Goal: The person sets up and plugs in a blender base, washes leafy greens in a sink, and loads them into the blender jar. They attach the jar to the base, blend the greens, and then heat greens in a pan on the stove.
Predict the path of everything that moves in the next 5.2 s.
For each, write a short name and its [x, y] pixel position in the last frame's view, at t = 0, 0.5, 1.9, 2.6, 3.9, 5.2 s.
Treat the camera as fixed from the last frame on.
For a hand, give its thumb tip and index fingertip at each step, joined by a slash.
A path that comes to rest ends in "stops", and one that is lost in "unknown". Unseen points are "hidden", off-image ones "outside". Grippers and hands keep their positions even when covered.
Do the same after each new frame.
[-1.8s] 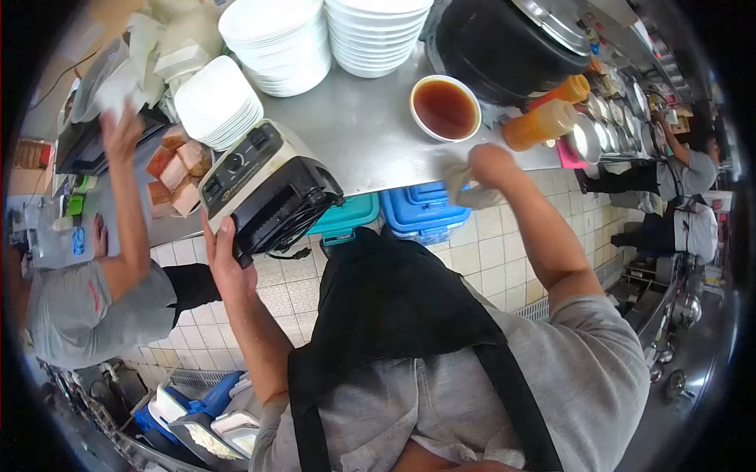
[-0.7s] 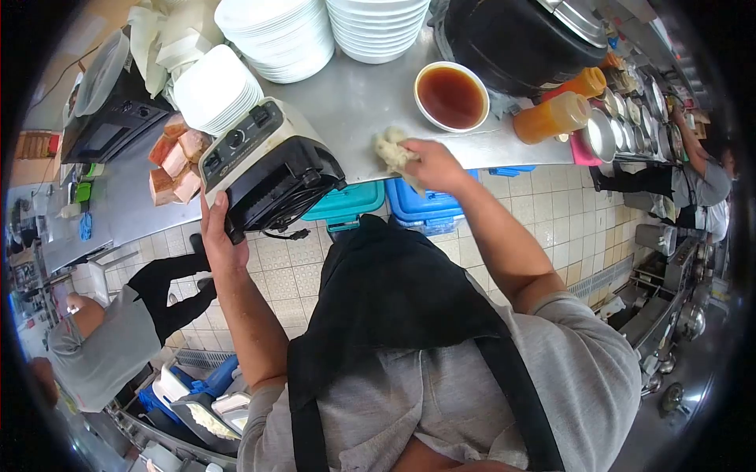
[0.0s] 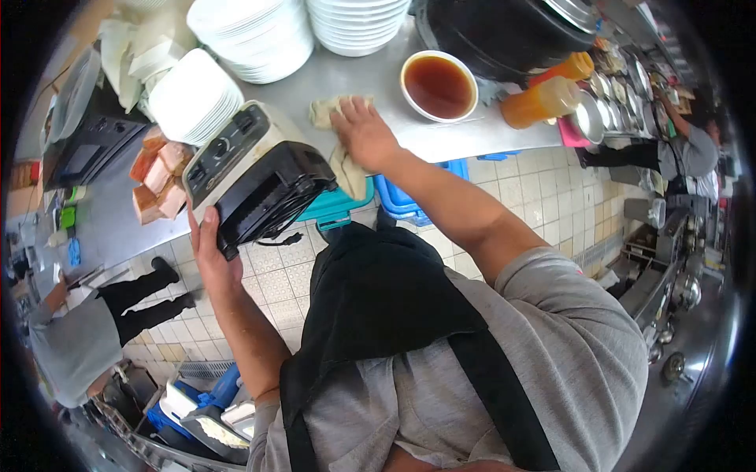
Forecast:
cream and black blender base: [256, 175] [261, 180] [247, 182] [252, 191] [241, 201] [252, 180]
beige cleaning rag: [340, 136] [475, 137] [491, 121] stops
black power cord with plug: [287, 240] [293, 240] [282, 243] [288, 306] [297, 267] [268, 243]
left hand: [206, 212]/[202, 189] [205, 212]/[201, 189] [208, 207]/[199, 182] [209, 209]/[205, 179] [207, 209]/[196, 177] [207, 196]/[199, 169]
right hand: [347, 138]/[340, 111] [484, 140]/[482, 123] [294, 269]/[283, 230] [285, 282]/[291, 288] [262, 244]/[282, 243] [251, 255]/[263, 228]

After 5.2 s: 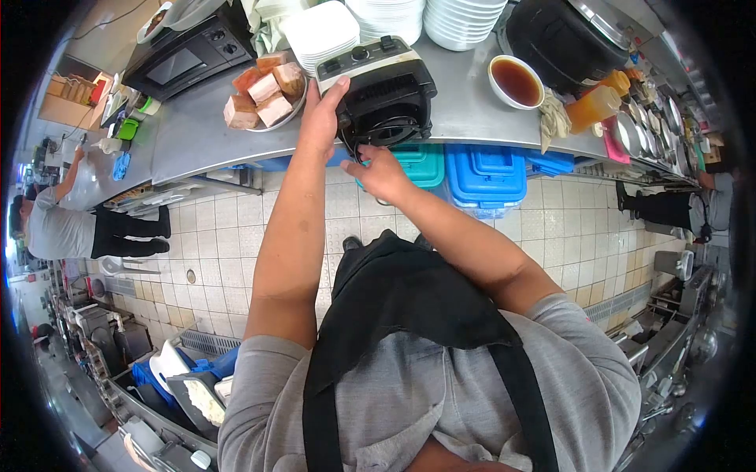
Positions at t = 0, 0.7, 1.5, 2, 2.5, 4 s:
cream and black blender base: [378, 92] [376, 88] [377, 91] [378, 93] [414, 110] [427, 67]
black power cord with plug: [361, 165] [340, 178] [478, 203] [453, 146] [441, 171] [467, 119]
left hand: [344, 80]/[324, 78] [344, 81]/[324, 75] [345, 80]/[326, 72] [308, 75]/[354, 87] [343, 90]/[377, 91] [393, 60]/[384, 37]
right hand: [344, 169]/[358, 154] [342, 144]/[336, 150] [486, 139]/[484, 137] [423, 47]/[413, 86] [477, 86]/[449, 93] [460, 105]/[478, 73]

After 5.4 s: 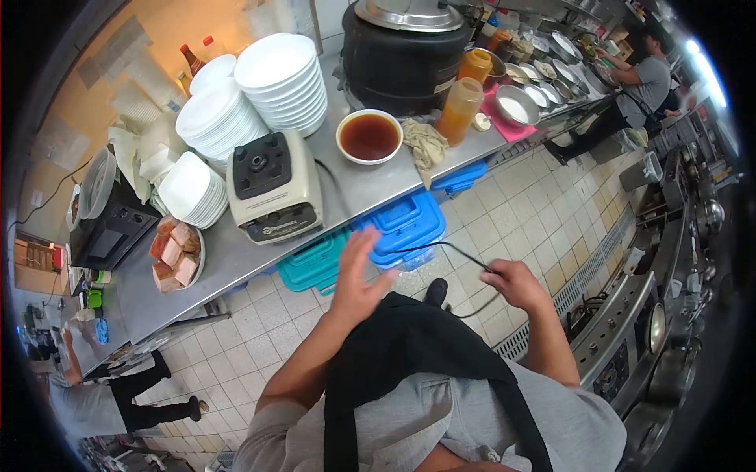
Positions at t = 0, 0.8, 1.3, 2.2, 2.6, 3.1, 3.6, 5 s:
black power cord with plug: [463, 253] [550, 184] [463, 50] outside outside outside outside outside
left hand: [391, 273]/[378, 234] [502, 243]/[505, 233] [375, 113]/[376, 101] [353, 38]/[354, 30] [345, 75]/[321, 66] [385, 249]/[367, 257] [445, 309]/[435, 316] [449, 293]/[438, 300]
right hand: [484, 278]/[492, 279] [571, 136]/[564, 131] outside outside outside outside outside outside

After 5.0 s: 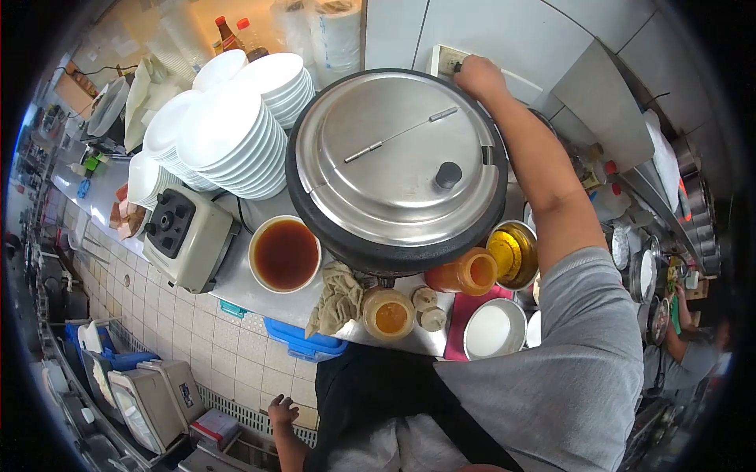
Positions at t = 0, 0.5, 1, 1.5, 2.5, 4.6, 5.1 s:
black power cord with plug: [458, 67] [457, 67] [452, 66] [286, 165] [286, 165] [286, 165] hidden
left hand: [289, 401]/[283, 395] [288, 402]/[284, 390] [287, 395]/[283, 390] [289, 397]/[285, 393] [242, 388]/[239, 384] unknown
right hand: [467, 74]/[470, 73] [462, 77]/[466, 77] [454, 75]/[462, 77] [455, 69]/[473, 68] [636, 260]/[624, 211] unknown

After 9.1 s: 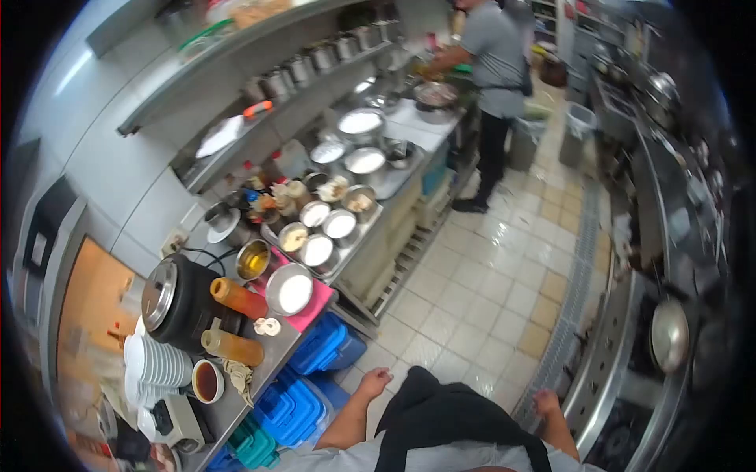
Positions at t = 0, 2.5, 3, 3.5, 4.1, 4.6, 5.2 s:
clear blender jar: [177, 20] hidden [139, 73] [172, 143] [520, 286] [628, 277] [666, 312]
black blender lid: hidden hidden hidden hidden [555, 292] [644, 272] [669, 327]

